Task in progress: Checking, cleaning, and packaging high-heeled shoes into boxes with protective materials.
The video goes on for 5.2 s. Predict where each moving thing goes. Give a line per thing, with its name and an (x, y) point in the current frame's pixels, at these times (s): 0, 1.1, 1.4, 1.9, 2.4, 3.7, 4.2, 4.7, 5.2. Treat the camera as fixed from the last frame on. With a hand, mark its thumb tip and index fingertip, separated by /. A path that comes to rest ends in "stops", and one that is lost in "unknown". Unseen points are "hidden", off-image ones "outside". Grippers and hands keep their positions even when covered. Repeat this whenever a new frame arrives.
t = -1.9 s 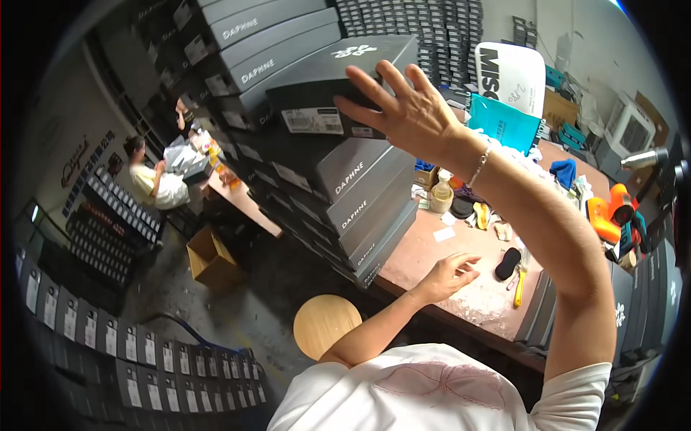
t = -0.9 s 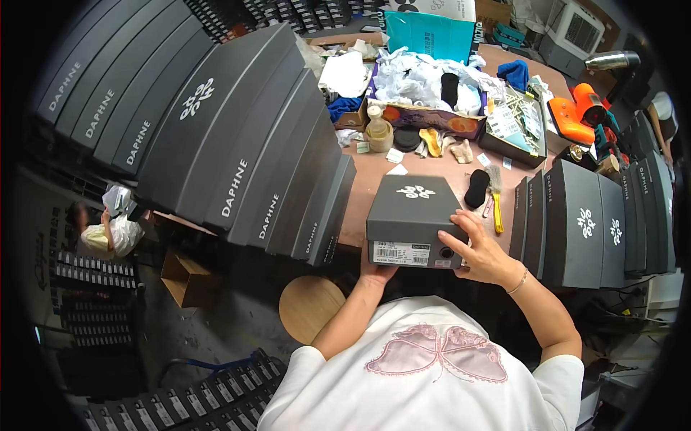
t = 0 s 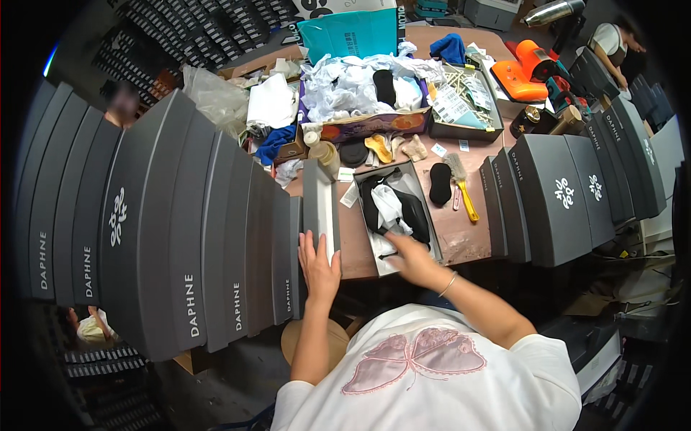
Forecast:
black high-heeled shoe: (410, 213) (432, 213) (421, 174) (406, 234) (404, 238) (381, 241) (387, 236) (392, 240) (391, 242)
left hand: (338, 251)/(328, 232) (394, 241)/(393, 228) (406, 153)/(402, 145) (382, 208)/(419, 225) (373, 219)/(412, 231) (360, 235)/(399, 247) (360, 227)/(397, 233) (374, 230)/(399, 238) (373, 232)/(399, 239)
right hand: (389, 261)/(388, 236) (438, 207)/(427, 203) (447, 184)/(442, 179) (421, 209)/(416, 194) (399, 234)/(399, 229) (414, 203)/(412, 190) (385, 225)/(385, 209) (382, 216)/(374, 200) (382, 216)/(371, 194)

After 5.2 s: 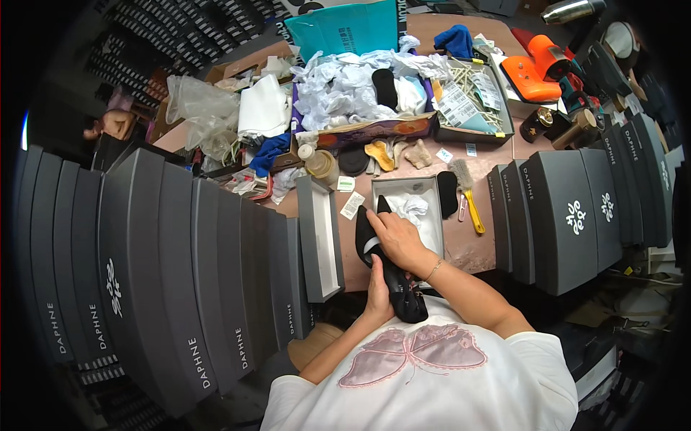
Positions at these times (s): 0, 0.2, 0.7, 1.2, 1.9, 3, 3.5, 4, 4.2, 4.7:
black high-heeled shoe: (391, 269) (392, 268) (383, 268) (392, 262) (413, 245) (411, 258) (409, 256) (402, 249) (407, 259) (374, 244)
yellow brush: (468, 195) (468, 195) (468, 195) (468, 195) (468, 195) (468, 195) (468, 195) (480, 188) (407, 210) (428, 178)
crumpled white tissue wad: (412, 209) (412, 209) (408, 224) (390, 237) (523, 289) (550, 273) (465, 222) hidden hidden hidden
left hand: (373, 254)/(401, 259) (378, 254)/(403, 259) (359, 257)/(398, 263) (369, 250)/(397, 245) (399, 225)/(422, 238) (414, 228)/(413, 199) (418, 249)/(430, 247) (408, 249)/(394, 229) (402, 246)/(382, 223) (375, 247)/(366, 222)
right hand: (382, 236)/(370, 213) (376, 233)/(361, 215) (414, 211)/(407, 199) (386, 255)/(383, 241) (411, 238)/(422, 190) (424, 242)/(434, 212) (439, 226)/(442, 207) (478, 196)/(480, 190) (464, 193)/(460, 173) (453, 180)/(433, 164)

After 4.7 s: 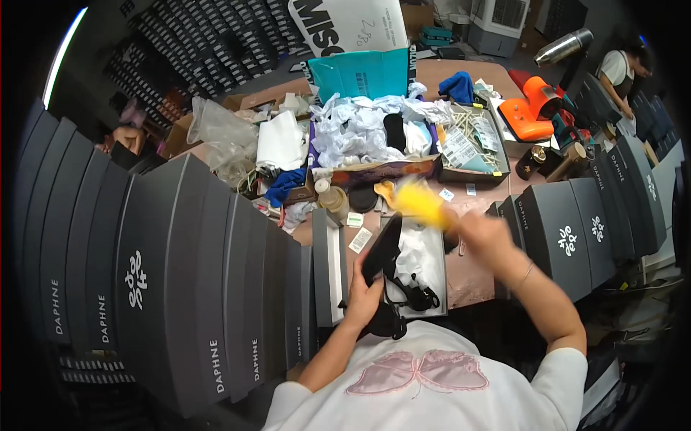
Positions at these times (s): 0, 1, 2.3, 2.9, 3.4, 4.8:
black high-heeled shoe: (383, 272) (371, 260) (411, 252) (377, 249) (388, 255) (356, 247)
black high-heeled shoe: (412, 291) (412, 291) (412, 291) (412, 291) hidden (400, 270)
yellow brush: (434, 212) (394, 272) (427, 270) (421, 316) (417, 285) (468, 235)
left hand: (384, 274)/(377, 252) (387, 261)/(393, 275) (405, 284)/(403, 278) (350, 216)/(369, 216) (361, 232)/(394, 234) (387, 283)/(382, 276)
right hand: (457, 214)/(439, 199) (438, 259)/(424, 240) (479, 246)/(469, 232) (439, 330)/(428, 313) (430, 307)/(426, 286) (405, 303)/(411, 295)

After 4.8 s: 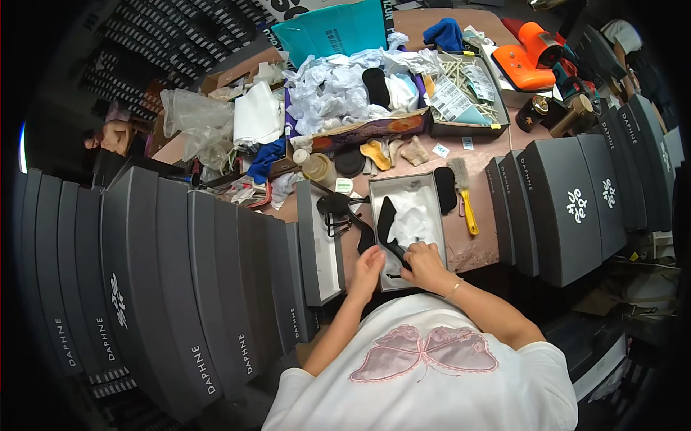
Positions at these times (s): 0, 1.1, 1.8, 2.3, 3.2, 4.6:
black high-heeled shoe: (393, 239) (385, 254) (387, 277) (369, 268) (403, 258) (412, 260)
crumpled white tissue wad: hidden (418, 233) (377, 255) (359, 252) hidden hidden
small white tissue wad: hidden hidden hidden (401, 232) (398, 246) (413, 236)
left hand: (381, 252)/(377, 245) (378, 257)/(389, 251) (375, 265)/(382, 263) (352, 264)/(367, 261) (394, 248)/(398, 246) (411, 259)/(412, 256)
right hand: (402, 273)/(409, 263) (421, 243)/(426, 231) (386, 247)/(370, 213) (403, 235)/(402, 224) (407, 244)/(408, 239) (415, 237)/(421, 202)

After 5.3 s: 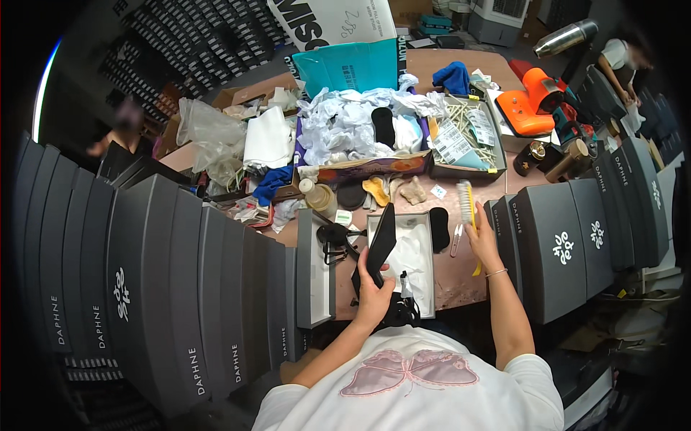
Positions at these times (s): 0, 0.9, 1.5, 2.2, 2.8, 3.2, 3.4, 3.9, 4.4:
black high-heeled shoe: (385, 264) (361, 279) (357, 258) (370, 245) (378, 245) (383, 253) (379, 273) (367, 293) (362, 284)
yellow brush: (471, 221) (386, 268) (374, 308) (443, 263) (453, 273) (407, 280) (418, 257) (473, 213) (473, 213)
black oval sponge: (438, 230) (438, 230) (438, 230) (438, 230) (438, 230) (438, 230) (438, 230) (437, 229) (383, 195)
left hand: (390, 278)/(368, 250) (354, 273)/(371, 281) (365, 255)/(374, 262) (354, 247)/(372, 241) (400, 277)/(394, 272) (388, 301)/(387, 276) (385, 315)/(382, 296) (383, 311)/(388, 301) (332, 289)/(378, 287)
right hand: (466, 224)/(470, 211) (415, 252)/(405, 233) (431, 254)/(423, 234) (424, 263)/(421, 266) (445, 303)/(451, 273) (426, 294)/(417, 280) (426, 285)/(415, 266) (445, 231)/(450, 216) (392, 200)/(383, 182)

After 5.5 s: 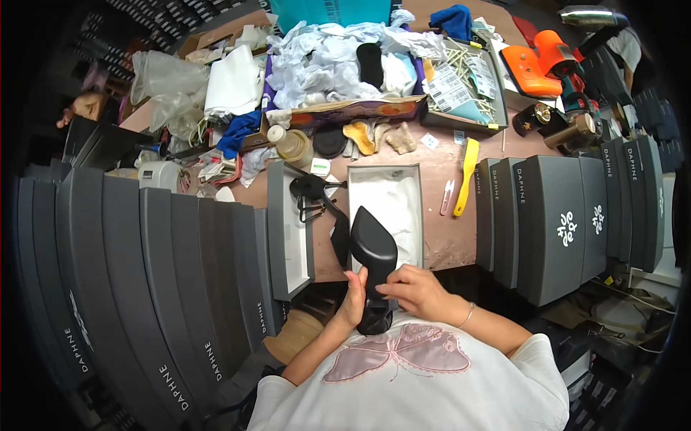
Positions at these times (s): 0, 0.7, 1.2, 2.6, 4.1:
black high-heeled shoe: (327, 210) (319, 207) (335, 241) (350, 229) (325, 224)
black high-heeled shoe: (374, 264) (387, 215) stops
black oval sponge: (391, 293) (437, 204) (408, 245) hidden (437, 194)
left hand: (344, 273)/(386, 263) (341, 211)/(337, 210) (320, 214)/(340, 215) (318, 191)/(354, 200) (385, 259)/(397, 239)
right hand: (390, 283)/(382, 272) (435, 197)/(434, 185) (404, 250)/(401, 229) (376, 290)/(369, 279) (414, 260)/(414, 238)

